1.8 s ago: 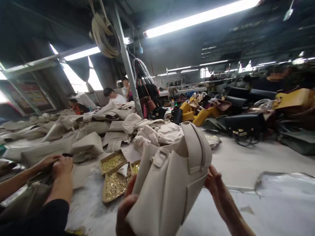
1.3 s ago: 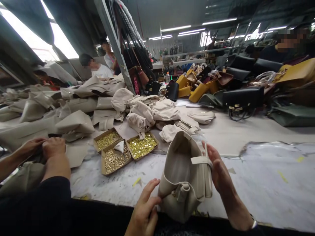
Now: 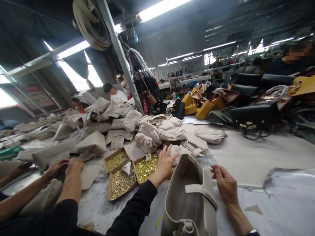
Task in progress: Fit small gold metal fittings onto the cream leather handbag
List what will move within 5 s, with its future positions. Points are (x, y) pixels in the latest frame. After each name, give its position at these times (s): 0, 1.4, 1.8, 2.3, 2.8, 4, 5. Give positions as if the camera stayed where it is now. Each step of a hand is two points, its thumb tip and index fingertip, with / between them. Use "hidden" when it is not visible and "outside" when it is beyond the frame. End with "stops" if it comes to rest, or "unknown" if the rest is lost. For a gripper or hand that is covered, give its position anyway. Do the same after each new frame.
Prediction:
cream leather handbag: (190, 203) (190, 203) (190, 203) (190, 203) (190, 203) outside (191, 228)
beige zippered lining pouch: (171, 134) (151, 139) (137, 147) (165, 161) (180, 191) (195, 223) (187, 222)
left hand: (174, 165)/(178, 153) (144, 131)/(145, 130) (147, 127)/(152, 121) (168, 176)/(161, 141) (173, 190)/(175, 179) (180, 190)/(176, 191) (186, 180)/(188, 174)
right hand: (215, 166)/(211, 167) (169, 160)/(156, 149) (150, 158)/(133, 158) (175, 130)/(160, 129) (177, 147)/(171, 146) (196, 175)/(200, 180) (185, 176)/(185, 175)

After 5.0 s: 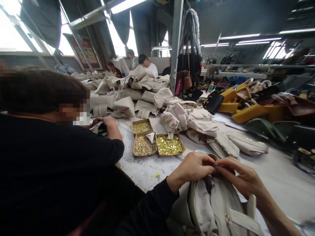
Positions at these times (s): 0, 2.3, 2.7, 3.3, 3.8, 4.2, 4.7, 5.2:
cream leather handbag: (209, 211) hidden hidden (197, 190) (234, 225) (235, 226) (232, 226) (229, 223)
beige zippered lining pouch: (214, 206) hidden hidden (193, 192) (216, 212) (221, 216) (221, 219) (220, 218)
right hand: (217, 168)/(215, 167) (142, 131)/(143, 129) (146, 129)/(143, 131) (160, 128)/(159, 128) (230, 177)/(227, 176) (230, 182)/(226, 181) (231, 183)/(228, 182) (226, 180)/(225, 181)

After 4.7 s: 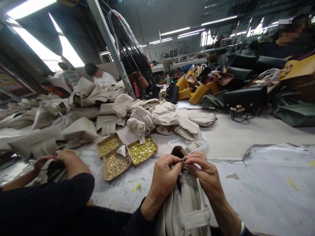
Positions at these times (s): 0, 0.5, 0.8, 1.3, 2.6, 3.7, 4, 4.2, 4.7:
cream leather handbag: (183, 206) (182, 206) (183, 206) (181, 205) (182, 204) (176, 213) (172, 212) (168, 211) (164, 212)
beige zippered lining pouch: (186, 200) (185, 200) (185, 199) (185, 199) (192, 199) (183, 200) (180, 195) (176, 195) (172, 197)
left hand: (180, 164)/(183, 165) (179, 164)/(182, 166) (178, 163)/(182, 165) (179, 167)/(185, 169) (193, 161)/(197, 160) (168, 153)/(166, 155) (164, 152)/(163, 155) (162, 155)/(161, 157) (159, 156)/(159, 159)
right hand: (187, 164)/(186, 164) (184, 163)/(184, 165) (184, 164)/(184, 165) (186, 165)/(185, 166) (198, 168)/(197, 168) (173, 172)/(170, 177) (165, 162)/(163, 167) (161, 162)/(160, 164) (160, 163)/(158, 165)

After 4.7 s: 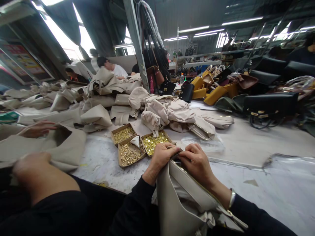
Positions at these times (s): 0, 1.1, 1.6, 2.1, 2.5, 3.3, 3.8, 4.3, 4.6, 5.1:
cream leather handbag: (185, 202) (186, 204) (186, 203) (185, 202) (185, 204) (183, 203) (184, 207) (184, 211) (187, 204) (192, 199)
beige zippered lining pouch: (193, 189) (195, 189) (196, 189) (196, 186) (196, 187) (191, 189) (193, 188) (194, 189) (197, 191) (198, 195)
left hand: (180, 149)/(178, 151) (181, 149)/(180, 151) (182, 149)/(181, 150) (182, 149)/(180, 151) (181, 148)/(180, 151) (176, 153)/(174, 150) (182, 155)/(176, 150) (184, 158)/(178, 151) (183, 157)/(180, 151) (183, 155)/(181, 151)
right hand: (180, 155)/(178, 157) (181, 154)/(181, 155) (181, 155)/(180, 155) (182, 154)/(183, 155) (183, 153)/(182, 153) (177, 151)/(177, 149) (181, 152)/(180, 154) (187, 157)/(186, 158) (190, 156)/(186, 157) (187, 156)/(185, 155)

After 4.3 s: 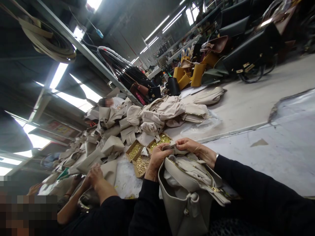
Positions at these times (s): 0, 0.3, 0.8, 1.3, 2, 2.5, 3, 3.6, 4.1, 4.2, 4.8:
cream leather handbag: (187, 197) (188, 190) (190, 184) (195, 184) (192, 185) (189, 186) (189, 187) (189, 188) (189, 187) (189, 187) (186, 188)
beige zippered lining pouch: (193, 175) (195, 176) (195, 179) (200, 178) (198, 178) (196, 180) (198, 178) (198, 180) (197, 179) stops
left hand: (174, 151)/(171, 147) (174, 150)/(173, 146) (175, 148)/(174, 146) (175, 148)/(174, 146) (175, 148)/(173, 144) (173, 147)/(174, 146) (174, 146)/(172, 149) (171, 145)/(170, 145) (172, 151)/(173, 153) (170, 150)/(172, 150) (172, 150)/(173, 148)

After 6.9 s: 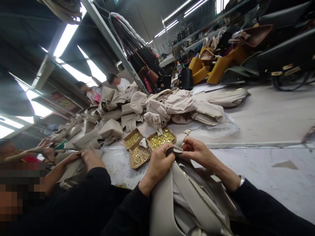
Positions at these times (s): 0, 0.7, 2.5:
cream leather handbag: (186, 202) (155, 224) hidden
left hand: (173, 154)/(176, 150) (148, 190)/(154, 184) unknown
right hand: (178, 155)/(178, 148) (167, 203)/(141, 200) (135, 149)/(138, 152)

